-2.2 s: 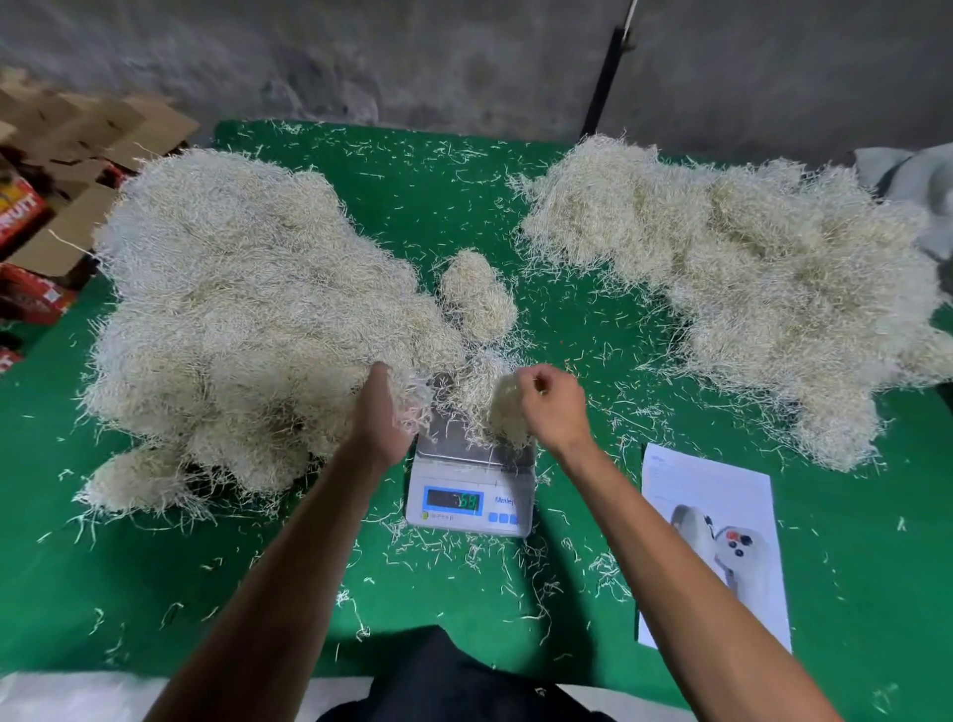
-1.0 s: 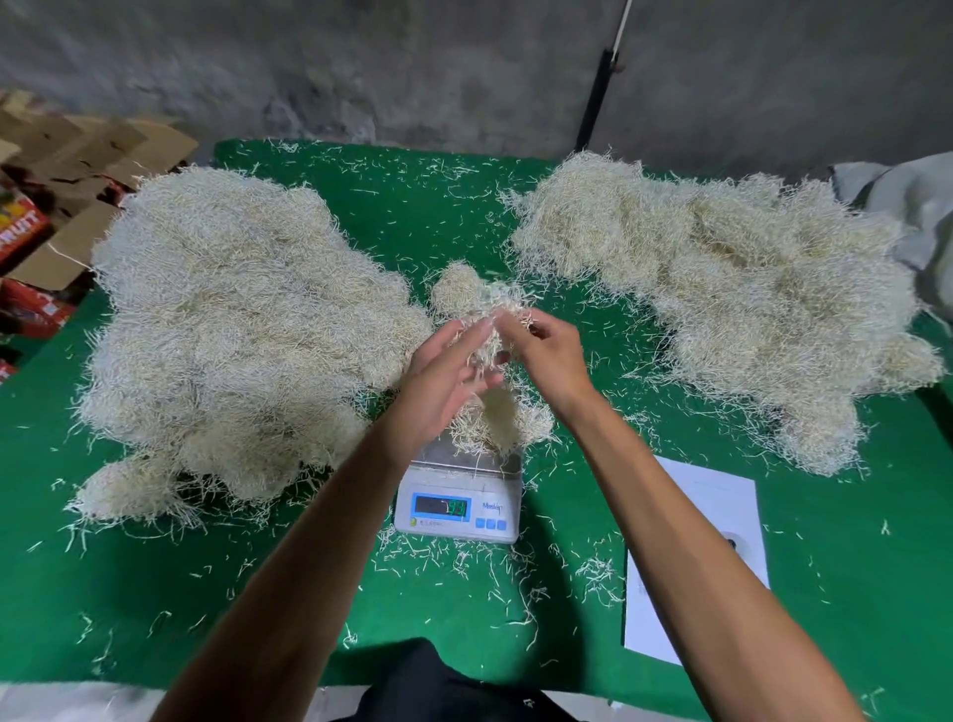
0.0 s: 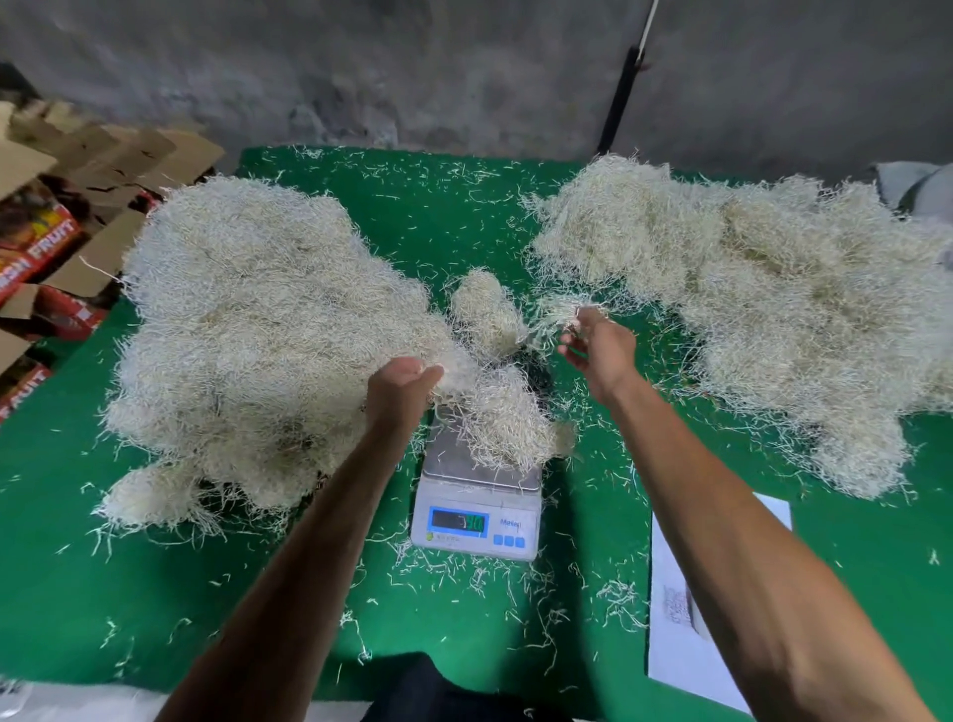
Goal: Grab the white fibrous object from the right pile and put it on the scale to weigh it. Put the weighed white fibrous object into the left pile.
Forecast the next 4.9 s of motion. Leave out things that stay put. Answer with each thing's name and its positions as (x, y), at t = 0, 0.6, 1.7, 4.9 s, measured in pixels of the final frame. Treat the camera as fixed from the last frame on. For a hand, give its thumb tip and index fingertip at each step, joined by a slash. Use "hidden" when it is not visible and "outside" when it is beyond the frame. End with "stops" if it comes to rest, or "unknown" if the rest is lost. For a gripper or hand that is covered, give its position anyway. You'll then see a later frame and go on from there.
white fibrous clump: (502, 417) (502, 417) (520, 420) (176, 288)
small white fiber tuft: (557, 316) (556, 337) (553, 263) (660, 354)
left hand: (439, 371)/(422, 369) (411, 429)/(413, 420) (505, 364)/(491, 342) (235, 286)/(271, 279)
right hand: (581, 317)/(572, 324) (572, 335)/(571, 347) (579, 252)/(581, 274) (247, 335)/(231, 280)

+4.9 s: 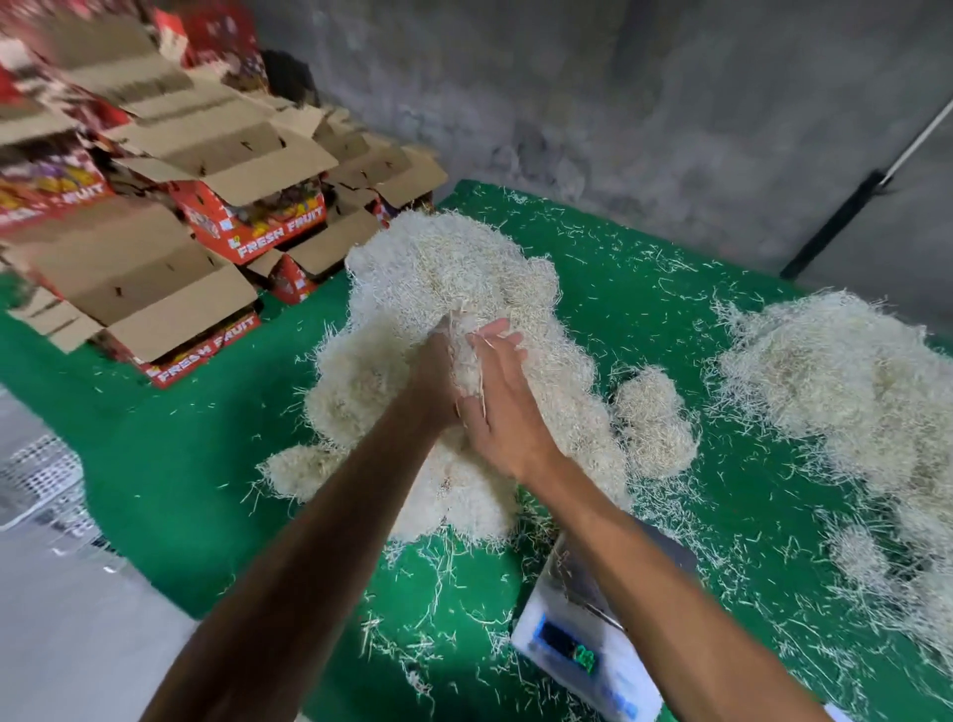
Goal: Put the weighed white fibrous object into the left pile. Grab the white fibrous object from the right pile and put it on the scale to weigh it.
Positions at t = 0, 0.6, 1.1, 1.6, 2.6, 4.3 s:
white fibrous clump: (466, 362) (444, 280) hidden hidden hidden hidden
left hand: (464, 336)/(495, 339) (410, 298)/(415, 299) (523, 338)/(522, 340) (797, 499)/(793, 483) (895, 516)/(887, 516) outside
right hand: (465, 391)/(469, 333) (446, 270)/(470, 245) (507, 346)/(532, 304) (789, 497)/(831, 485) (926, 529)/(928, 538) outside

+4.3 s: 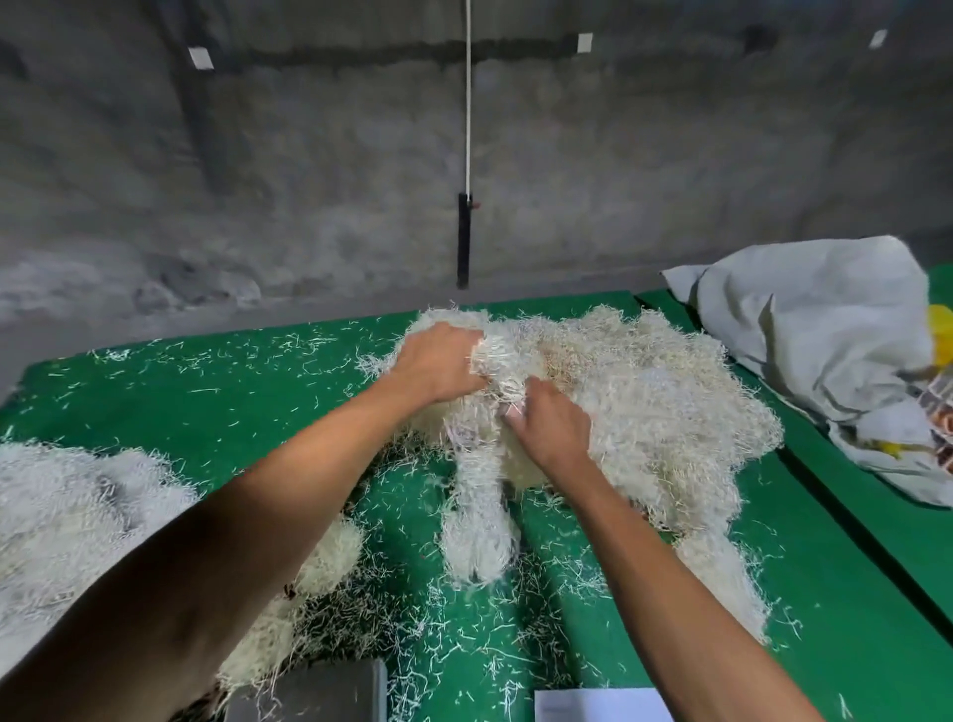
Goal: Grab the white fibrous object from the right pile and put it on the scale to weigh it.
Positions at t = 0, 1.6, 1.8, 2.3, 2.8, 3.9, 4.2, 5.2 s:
white fibrous clump: (491, 369) (401, 375) (407, 426) (338, 409) (269, 530) (270, 659) outside outside
left hand: (492, 383)/(485, 337) (404, 384)/(391, 344) (414, 454)/(380, 417) (355, 405)/(306, 414) (251, 512)/(245, 500) (185, 707)/(165, 676) outside/(189, 711) outside
right hand: (502, 408)/(526, 393) (406, 451)/(425, 436) (461, 432)/(445, 435) (458, 457)/(487, 408) (288, 587)/(295, 628) (269, 667)/(294, 665) outside outside

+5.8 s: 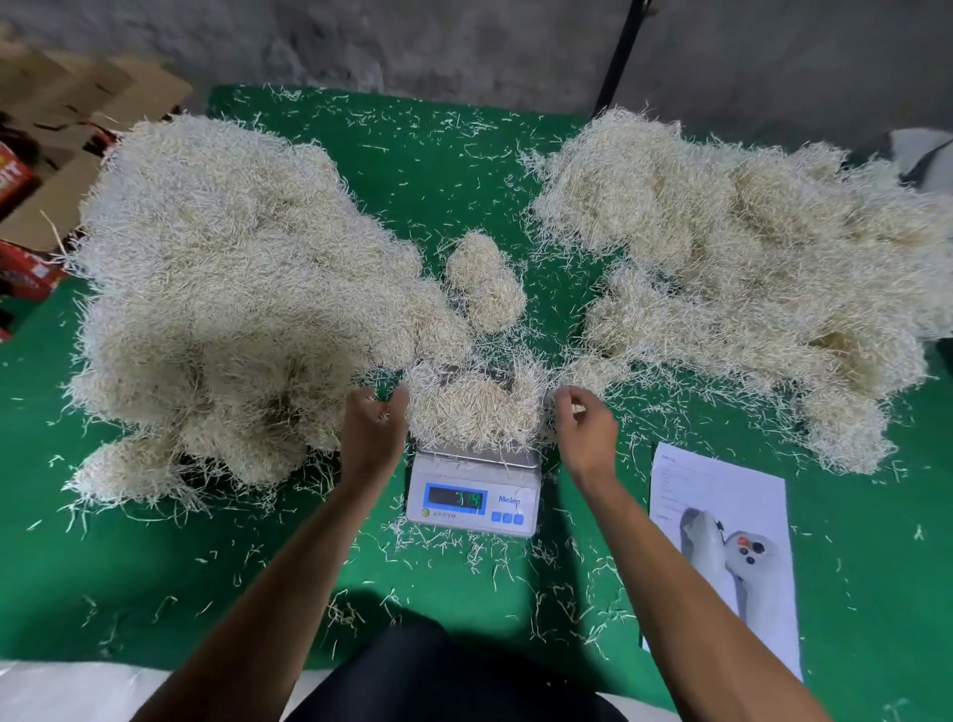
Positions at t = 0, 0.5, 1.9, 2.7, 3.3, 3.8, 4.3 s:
white fibrous clump: (476, 406) (492, 385) (412, 316) (469, 398) stops
left hand: (402, 385)/(381, 392) (509, 400)/(482, 359) (386, 308)/(404, 296) (424, 377)/(418, 404) (390, 532)/(390, 484) (388, 527)/(392, 483) (409, 408)/(407, 398)
right hand: (561, 393)/(556, 390) (517, 344)/(513, 355) (576, 317)/(566, 353) (497, 373)/(520, 350) (547, 534)/(568, 497) (546, 533)/(567, 497) (545, 399)/(534, 404)

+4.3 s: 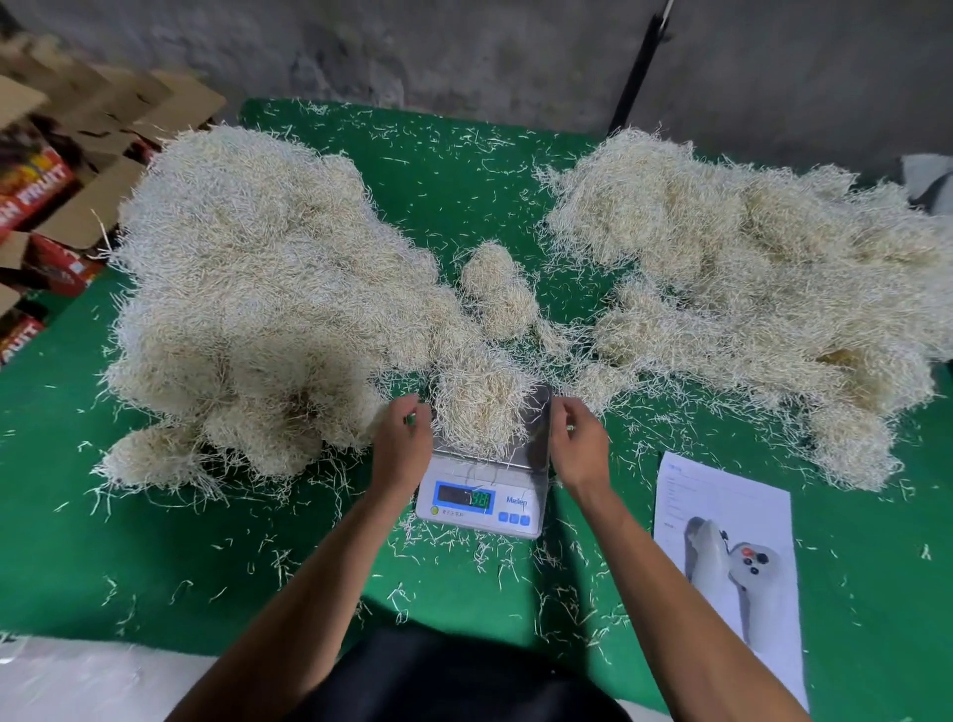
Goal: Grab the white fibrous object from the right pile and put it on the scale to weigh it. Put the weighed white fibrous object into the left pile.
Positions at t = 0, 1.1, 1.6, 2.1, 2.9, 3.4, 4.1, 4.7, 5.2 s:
white fibrous clump: (481, 402) (476, 256) (467, 245) (433, 233) (365, 261) hidden hidden hidden hidden
white fibrous clump: hidden hidden hidden hidden hidden hidden (617, 360) (606, 354) (597, 315)
left hand: (424, 406)/(421, 397) (487, 263)/(494, 268) unknown
right hand: (555, 402)/(544, 407) (482, 235)/(489, 235) (452, 200)/(452, 173) (406, 198)/(400, 177) (364, 269)/(374, 261) (589, 345)/(605, 328) (653, 343)/(666, 357) (624, 333)/(616, 305) (618, 351)/(632, 309)

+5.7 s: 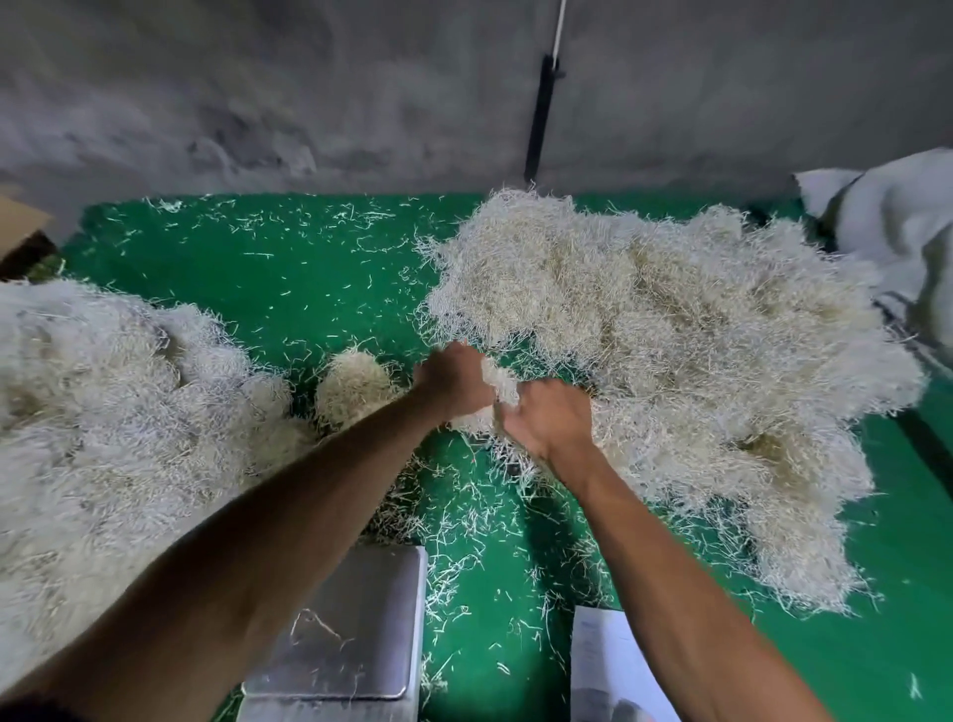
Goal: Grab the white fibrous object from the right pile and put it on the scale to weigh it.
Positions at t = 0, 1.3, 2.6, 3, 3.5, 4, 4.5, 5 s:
white fibrous clump: (488, 395) (420, 365) (331, 570) (336, 586) (336, 586) (336, 586) (330, 553) (299, 494)
left hand: (479, 386)/(467, 371) (397, 351)/(394, 348) (245, 627)/(249, 591) outside outside outside (262, 567)/(266, 548) (223, 481)/(247, 473)
right hand: (508, 405)/(531, 422) (462, 390)/(491, 318) (325, 611)/(372, 540) outside/(453, 655) outside/(448, 664) outside/(442, 673) (318, 599)/(352, 552) (270, 508)/(297, 515)

